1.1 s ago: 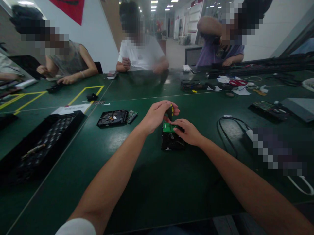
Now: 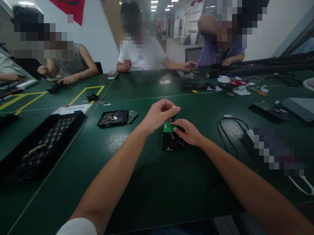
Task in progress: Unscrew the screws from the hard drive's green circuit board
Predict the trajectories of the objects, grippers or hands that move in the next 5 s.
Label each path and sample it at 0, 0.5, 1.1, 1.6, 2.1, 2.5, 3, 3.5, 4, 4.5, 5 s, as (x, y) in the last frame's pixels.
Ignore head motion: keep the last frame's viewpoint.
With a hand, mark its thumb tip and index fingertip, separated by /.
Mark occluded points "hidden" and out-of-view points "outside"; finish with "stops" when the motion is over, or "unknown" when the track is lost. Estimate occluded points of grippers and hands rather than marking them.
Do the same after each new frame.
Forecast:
left hand: (180, 108)/(175, 110) (176, 105)/(179, 108) (176, 106)/(178, 107) (179, 107)/(178, 108) (180, 108)/(174, 109) (176, 103)/(180, 105) (176, 103)/(177, 106) (176, 103)/(170, 108) (172, 103)/(177, 104) (179, 106)/(176, 105) (176, 105)/(172, 109)

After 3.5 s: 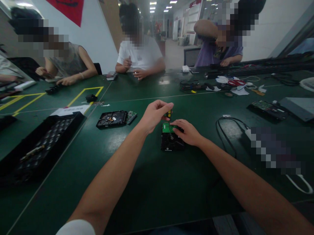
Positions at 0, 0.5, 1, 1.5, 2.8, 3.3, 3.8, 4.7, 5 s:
left hand: (175, 103)/(170, 108) (171, 103)/(176, 104) (178, 106)/(175, 105) (176, 105)/(172, 109) (173, 105)/(177, 106) (177, 108)/(173, 109) (175, 106)/(176, 108) (175, 105)/(172, 107) (174, 103)/(177, 107)

